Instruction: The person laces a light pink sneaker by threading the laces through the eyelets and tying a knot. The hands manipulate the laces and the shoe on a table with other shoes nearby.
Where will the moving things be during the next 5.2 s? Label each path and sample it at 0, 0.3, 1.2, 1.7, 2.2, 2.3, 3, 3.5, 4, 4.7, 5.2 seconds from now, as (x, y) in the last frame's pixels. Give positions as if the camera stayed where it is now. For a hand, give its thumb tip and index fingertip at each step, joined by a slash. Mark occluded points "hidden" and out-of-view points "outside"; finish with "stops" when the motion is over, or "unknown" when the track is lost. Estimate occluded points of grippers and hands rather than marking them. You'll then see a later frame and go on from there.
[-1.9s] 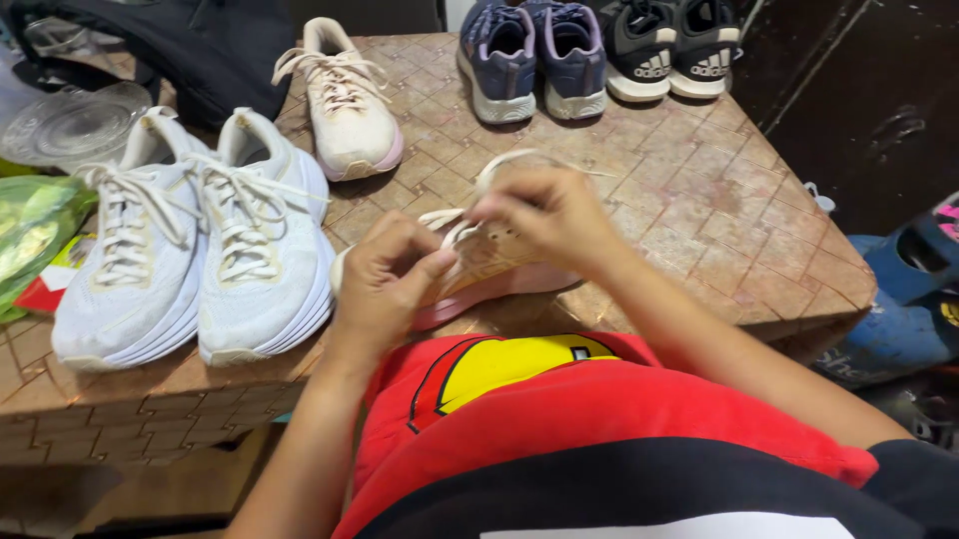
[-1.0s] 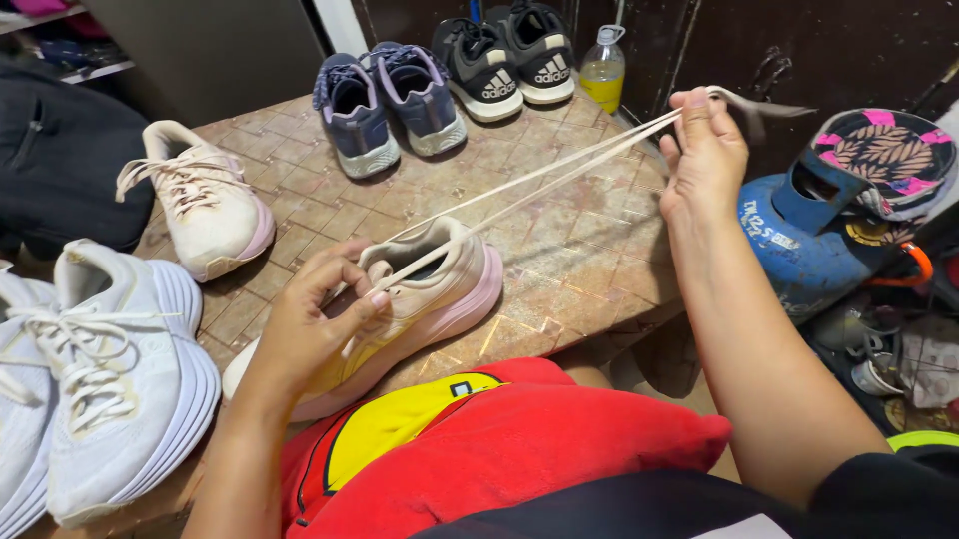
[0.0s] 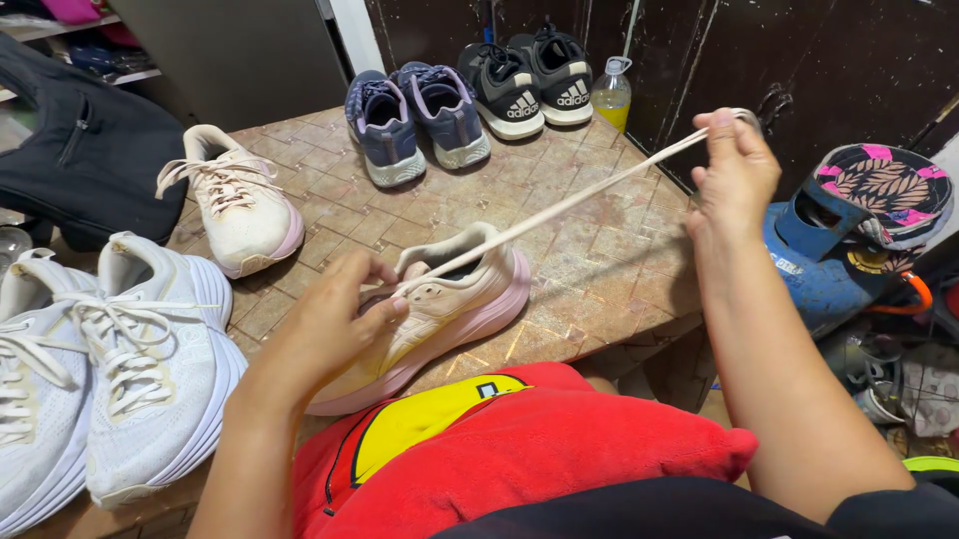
light pink sneaker: (412, 322) (449, 304) (458, 317) (463, 310) (463, 310) (463, 310) (452, 312) (454, 312) (453, 313) (462, 314) (465, 311)
light pink shoelace: (554, 210) (587, 201) (596, 235) (632, 188) (584, 175) (574, 176) (566, 190) (571, 198) (584, 219) (612, 192) (591, 204)
left hand: (405, 304)/(388, 283) (435, 295)/(418, 294) (484, 268)/(494, 237) (541, 257)/(540, 225) (489, 233)/(488, 233) (487, 228)/(483, 227) (432, 318)/(423, 270) (431, 306)/(409, 273) (430, 301)/(420, 298) (463, 293)/(450, 287) (463, 271)/(451, 271)
right hand: (722, 108)/(705, 121) (778, 102)/(758, 115) (689, 130)/(676, 140) (755, 103)/(739, 116) (701, 98)/(689, 111) (689, 101)/(677, 115) (721, 89)/(706, 104) (723, 100)/(709, 114) (706, 121)/(693, 133) (778, 83)/(755, 97) (689, 90)/(681, 103)

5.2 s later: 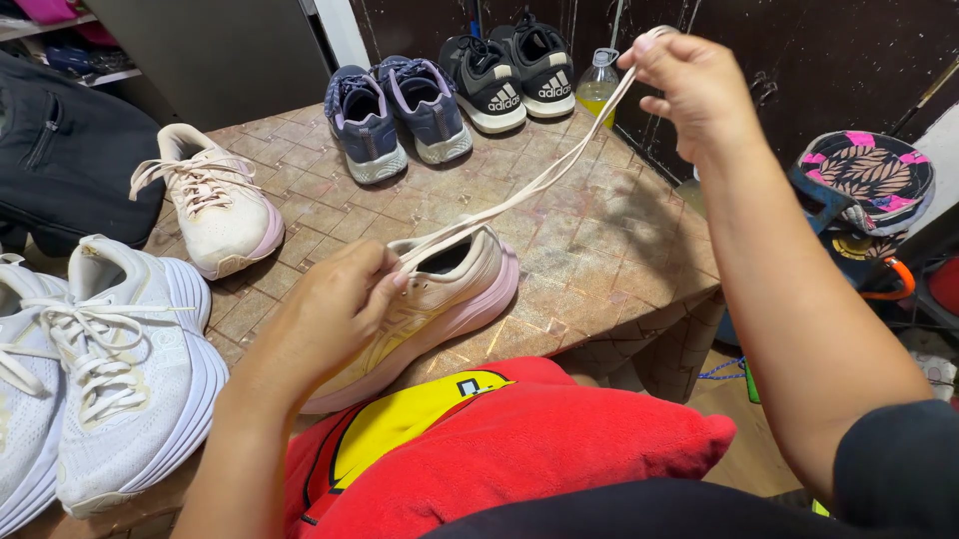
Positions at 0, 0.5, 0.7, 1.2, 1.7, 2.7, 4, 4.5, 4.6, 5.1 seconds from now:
light pink sneaker: (408, 319) (412, 314) (412, 314) (412, 314) (421, 309) (392, 303) (209, 379) stops
light pink shoelace: (539, 183) (560, 163) (570, 142) (557, 141) (540, 167) (518, 168) (331, 221) (294, 203) (274, 221) (317, 235)
left hand: (401, 275)/(390, 276) (500, 191)/(485, 194) (521, 197)/(509, 195) (474, 212)/(478, 169) (450, 279)/(431, 278) (415, 277)/(377, 275) (274, 256)/(289, 240) (296, 189)/(312, 191) (260, 184)/(283, 190) (269, 236)/(268, 228)
right hand: (639, 42)/(632, 58) (614, 73)/(606, 89) (618, 71)/(613, 85) (650, 53)/(642, 70) (633, 60)/(626, 79) (595, 36)/(586, 59) (319, 194)/(320, 204) (251, 107)/(258, 123) unknown

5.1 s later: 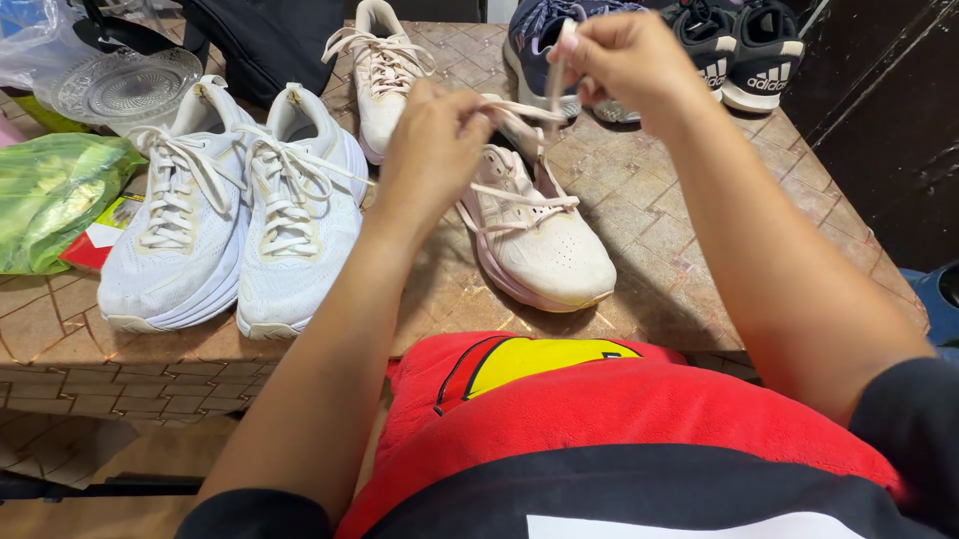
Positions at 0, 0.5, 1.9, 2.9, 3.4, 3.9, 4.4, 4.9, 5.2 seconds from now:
light pink sneaker: (535, 225) (541, 220) (539, 214) (523, 206) (529, 204) (540, 227) stops
light pink shoelace: (521, 135) (509, 166) (601, 196) (680, 186) (717, 181) (684, 264) (590, 209) (588, 235) (587, 221)
left hand: (490, 118)/(486, 110) (538, 230)/(510, 217) (598, 222)/(588, 213) (617, 289)/(614, 293) (591, 315)/(582, 321) (610, 259)/(629, 219) (561, 170)/(561, 149) (559, 181)/(561, 175) (561, 179)/(558, 180)
right hand: (568, 39)/(557, 59) (552, 207)/(557, 198) (661, 76)/(639, 85) outside outside (768, 1)/(748, 8) (583, 168)/(564, 176) (566, 198)/(549, 175) (570, 198)/(562, 187)

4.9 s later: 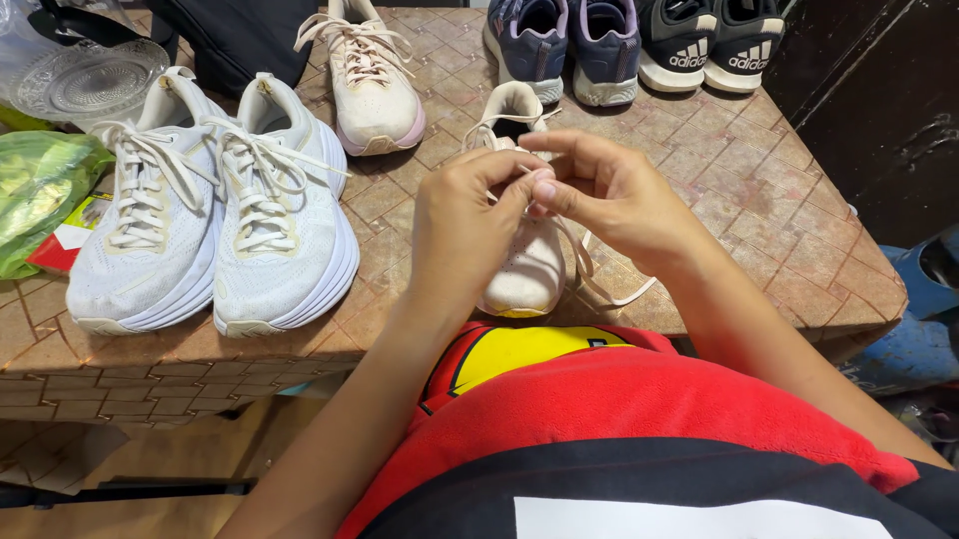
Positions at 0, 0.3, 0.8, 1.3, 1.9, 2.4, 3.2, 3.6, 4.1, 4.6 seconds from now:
light pink sneaker: (518, 222) (518, 222) (518, 222) (516, 215) (514, 214) (511, 214) (510, 215) (510, 213) (477, 206) (478, 211)
light pink shoelace: (566, 225) (565, 211) (571, 226) (565, 226) (494, 214) (480, 207) (494, 207) (450, 190) (450, 189) (496, 206)
left hand: (535, 171)/(537, 165) (537, 169)/(534, 171) (514, 158)/(505, 156) (500, 196)/(468, 189) (476, 196)/(476, 203) (437, 182)/(435, 186) (480, 202)/(477, 193) (359, 139)/(356, 143) (271, 134)/(261, 116) (452, 189)/(443, 183)
right hand: (543, 189)/(526, 165) (548, 189)/(540, 178) (557, 186)/(552, 181) (520, 185)/(521, 169) (511, 206)/(508, 195) (499, 210)/(501, 202) (503, 197)/(505, 207) (506, 197)/(506, 207) (538, 174)/(530, 188) (501, 198)/(505, 205)

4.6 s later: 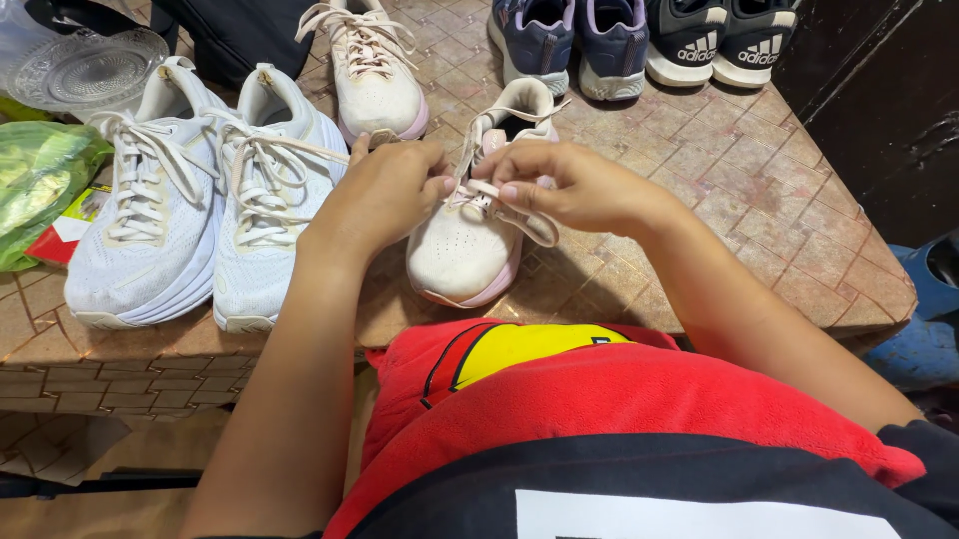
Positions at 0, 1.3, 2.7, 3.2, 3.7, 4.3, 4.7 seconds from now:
light pink sneaker: (477, 207) (512, 215) (522, 218) (526, 216) (495, 224) stops
light pink shoelace: (494, 202) (433, 202) (510, 187) (457, 144) (520, 169) (611, 121) (586, 132)
left hand: (450, 184)/(440, 178) (276, 140)/(281, 121) (502, 193)/(511, 183) outside (447, 136)/(458, 88) (495, 187)/(508, 196) (457, 140)/(482, 168)
right hand: (500, 194)/(504, 201) (530, 210)/(523, 190) (498, 228)/(496, 194) (514, 179)/(516, 174) (631, 78)/(607, 95) (816, 1)/(790, 23) (736, 96)/(719, 94)

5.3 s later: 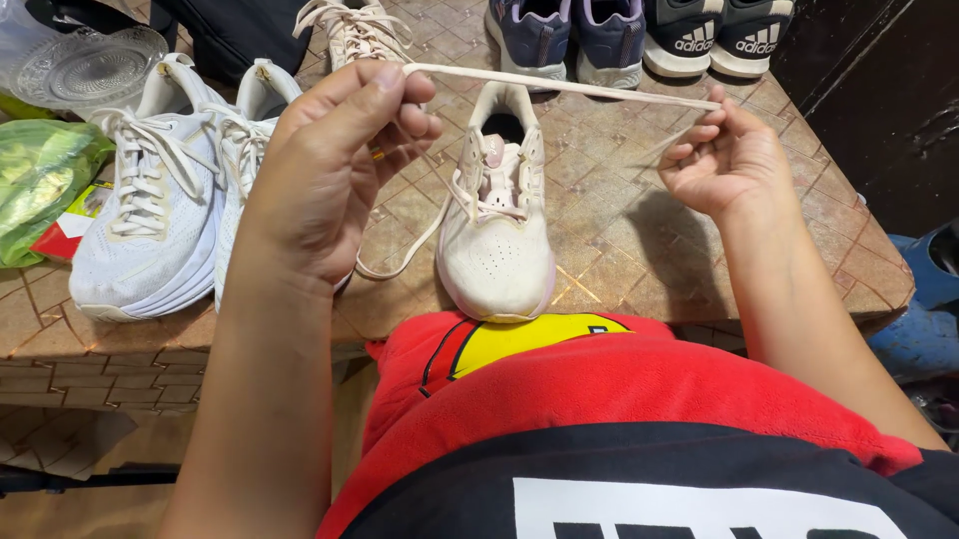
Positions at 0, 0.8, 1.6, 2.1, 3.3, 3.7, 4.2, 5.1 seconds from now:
light pink sneaker: (496, 214) (496, 214) (496, 214) (497, 218) (495, 216) (503, 218) (518, 221) (554, 223)
light pink shoelace: (557, 85) (538, 107) (509, 181) (507, 201) (543, 203) (600, 197) (554, 204) (573, 206)
left hand: (394, 73)/(422, 92) (534, 129)/(539, 114) (510, 157)/(509, 140) (508, 176)/(506, 168) (526, 205)/(522, 200) (534, 208)/(530, 213) (551, 190)/(541, 195) (565, 208)/(557, 206)
right hand: (729, 93)/(720, 88) (574, 90)/(543, 86) (513, 173)/(505, 173) (517, 200)/(545, 216) (567, 201)/(572, 204) (687, 182)/(690, 182) (567, 195)/(578, 205) (592, 202)/(593, 190)

